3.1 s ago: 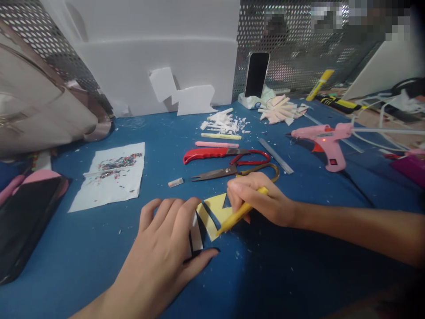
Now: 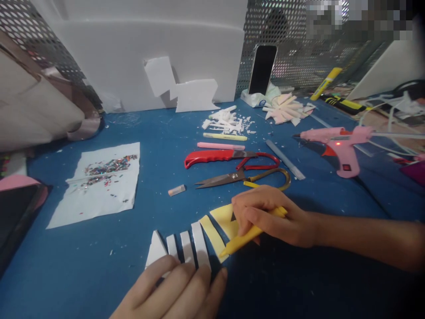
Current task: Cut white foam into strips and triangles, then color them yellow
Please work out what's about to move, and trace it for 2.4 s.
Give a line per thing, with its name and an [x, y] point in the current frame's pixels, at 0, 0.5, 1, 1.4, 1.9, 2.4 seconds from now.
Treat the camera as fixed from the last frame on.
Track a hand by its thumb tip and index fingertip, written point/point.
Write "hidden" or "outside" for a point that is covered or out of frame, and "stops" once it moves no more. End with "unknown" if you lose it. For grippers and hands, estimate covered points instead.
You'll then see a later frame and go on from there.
yellow marker: [253, 232] [245, 215] [260, 224] [261, 222] [257, 222] [255, 221]
white foam triangle: [156, 249] [156, 249] [156, 249] [160, 265] [157, 260] [152, 263]
right hand: [241, 215]/[248, 243] [238, 203]/[237, 220] [253, 196]/[250, 229] [249, 191]/[250, 226] [248, 192]/[249, 225] [246, 194]/[245, 225]

